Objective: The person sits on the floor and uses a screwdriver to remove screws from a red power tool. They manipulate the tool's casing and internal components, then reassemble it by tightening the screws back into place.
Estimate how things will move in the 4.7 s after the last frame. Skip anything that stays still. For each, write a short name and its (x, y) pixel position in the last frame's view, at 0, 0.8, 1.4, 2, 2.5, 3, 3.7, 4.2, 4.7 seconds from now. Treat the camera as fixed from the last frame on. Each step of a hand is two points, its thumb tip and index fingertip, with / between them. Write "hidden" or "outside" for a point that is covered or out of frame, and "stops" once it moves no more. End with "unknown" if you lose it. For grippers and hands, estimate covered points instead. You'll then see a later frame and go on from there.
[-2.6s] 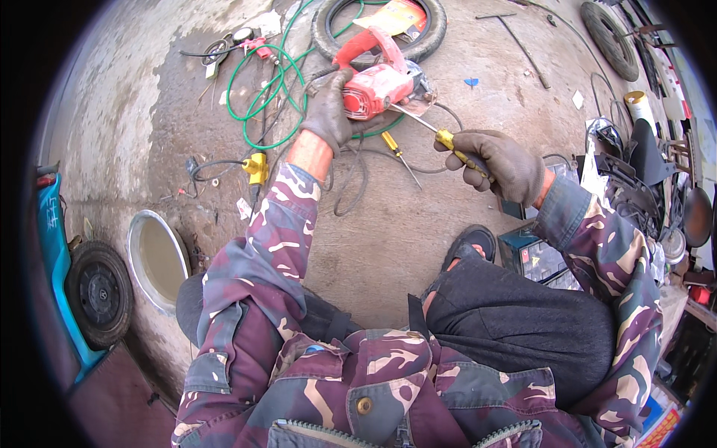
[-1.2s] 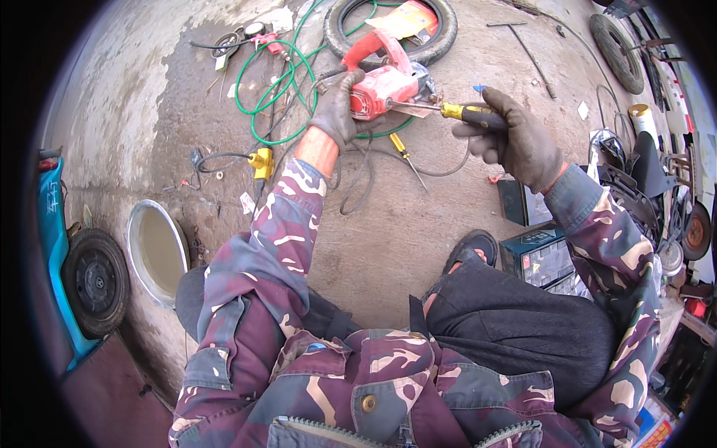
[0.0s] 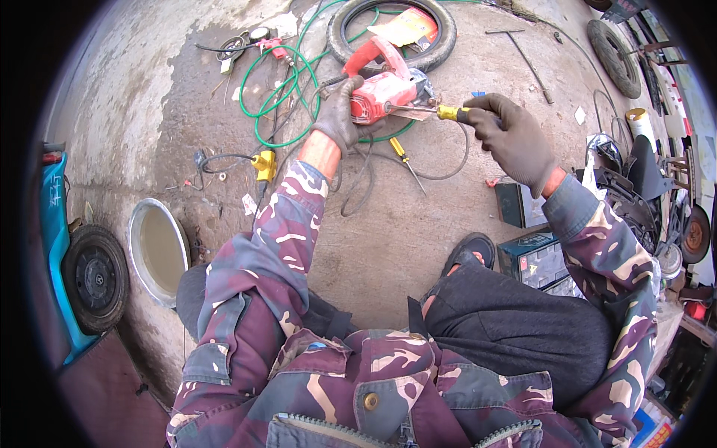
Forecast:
right hand: (470, 113)/(469, 110) (479, 102)/(473, 98) (484, 98)/(477, 87) (480, 105)/(475, 99) (476, 103)/(472, 83) (483, 97)/(478, 84) (483, 102)/(476, 113) (490, 108)/(476, 115) (493, 112)/(479, 122)

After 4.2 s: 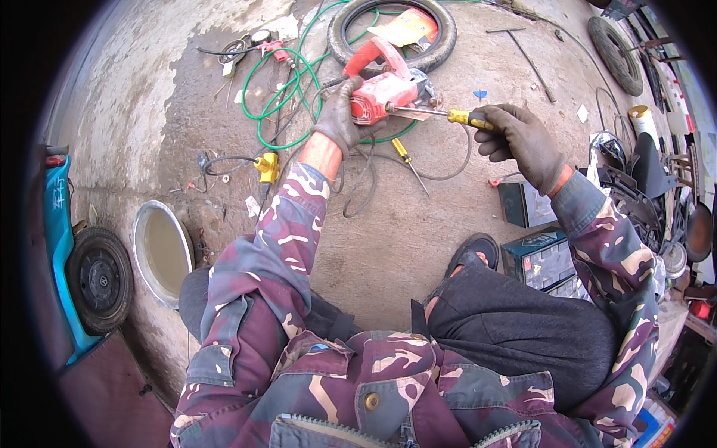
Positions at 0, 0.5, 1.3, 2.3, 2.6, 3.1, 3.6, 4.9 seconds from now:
large screwdriver with black and yellow handle: (458, 116) (460, 119) (462, 126) (437, 156) (437, 156) (441, 151) (436, 156) (444, 154)
right hand: (490, 107)/(476, 114) (492, 111)/(479, 122) (495, 122)/(477, 131) (397, 109)/(409, 102) (395, 105)/(405, 101) (396, 109)/(406, 102) (392, 102)/(405, 120) (416, 100)/(406, 111)

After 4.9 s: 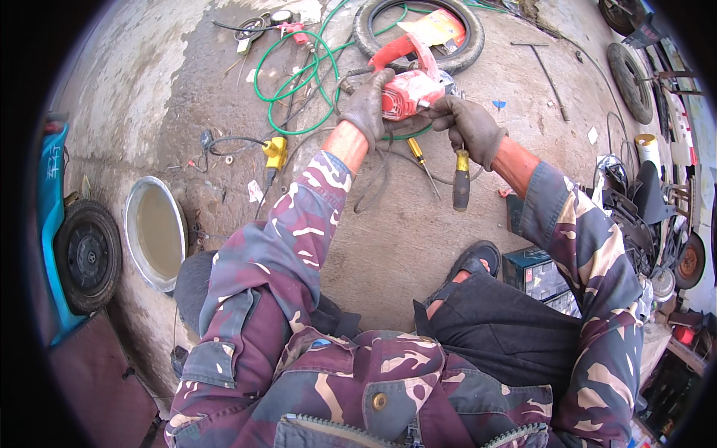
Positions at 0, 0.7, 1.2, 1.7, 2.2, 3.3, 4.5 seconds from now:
red electric power saw: (411, 84) (413, 84) (404, 85) (387, 82) (386, 83) (393, 83) (393, 82)
large screwdriver with black and yellow handle: (462, 160) (472, 168) (475, 172) (466, 176) (454, 172) (440, 159) (441, 153)
small carbon brush with spring: (423, 104) (434, 107) (434, 109) (419, 114) (404, 110) (394, 102) (390, 100)
left hand: (391, 70)/(396, 72) (392, 69)/(395, 70) (374, 71)/(385, 74) (346, 71)/(368, 76) (345, 71)/(370, 78) (357, 71)/(375, 77) (359, 70)/(377, 76)
right hand: (441, 102)/(428, 112) (450, 111)/(440, 118) (449, 110)/(443, 124) (433, 120)/(434, 128) (419, 115)/(415, 128) (398, 98)/(397, 119) (395, 97)/(402, 111)

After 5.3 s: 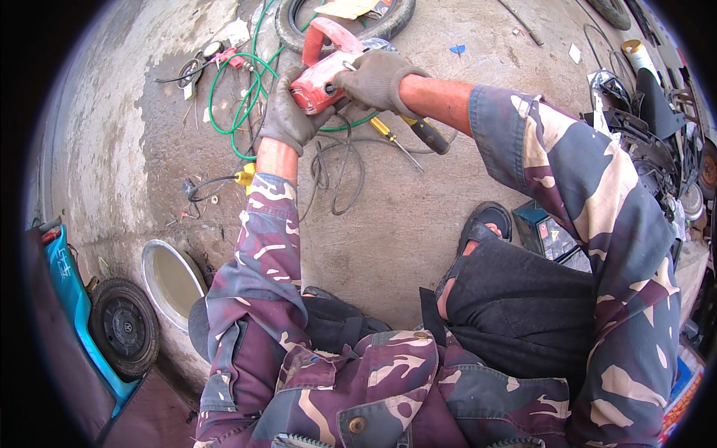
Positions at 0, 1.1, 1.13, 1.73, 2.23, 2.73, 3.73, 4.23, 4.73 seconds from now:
large screwdriver with black and yellow handle: (410, 119) (400, 119) (400, 119) (377, 120) hidden hidden hidden (403, 129) (392, 128)
right hand: (331, 81)/(353, 91) (333, 89)/(341, 74) (332, 88)/(341, 74) (333, 86)/(331, 76) (336, 90)/(330, 79) (329, 91)/(329, 83) (326, 90)/(327, 83) (329, 92)/(349, 88) (324, 87)/(346, 86)

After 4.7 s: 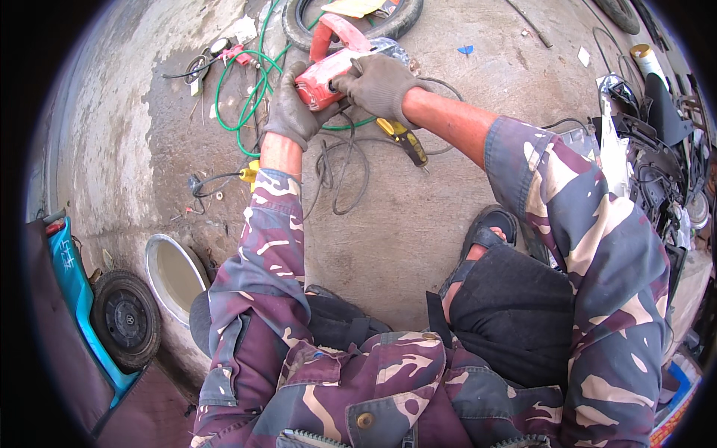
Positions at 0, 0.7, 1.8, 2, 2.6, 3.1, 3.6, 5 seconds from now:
large screwdriver with black and yellow handle: (399, 128) (389, 125) (406, 127) (406, 125) hidden hidden (477, 97) (468, 120)
right hand: (332, 85)/(353, 84) (334, 86)/(348, 79) (345, 92)/(352, 78) (348, 86)/(356, 73) (341, 87)/(350, 76) (346, 87)/(350, 80) (426, 60)/(431, 61) (419, 90)/(415, 88)

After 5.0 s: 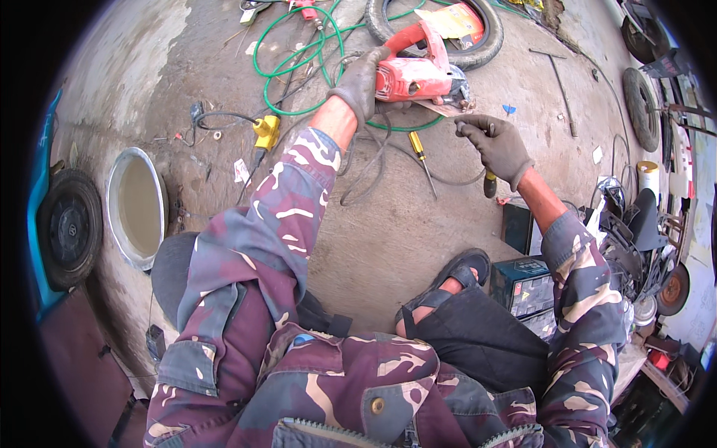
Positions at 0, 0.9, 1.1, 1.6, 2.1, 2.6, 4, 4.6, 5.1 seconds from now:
large screwdriver with black and yellow handle: (491, 170) (464, 138) (454, 136) (455, 137) (454, 139) hidden hidden hidden (429, 149)
small black brush cap: (459, 131) (418, 87) (416, 87) (415, 90) hidden hidden hidden hidden hidden
right hand: (464, 127)/(458, 123) (427, 88)/(427, 84) (424, 86)/(427, 83) (418, 88)/(423, 87) (417, 86)/(425, 89) (412, 94)/(420, 90) (419, 97)/(423, 89) (420, 96)/(424, 89) (419, 91)/(425, 94)

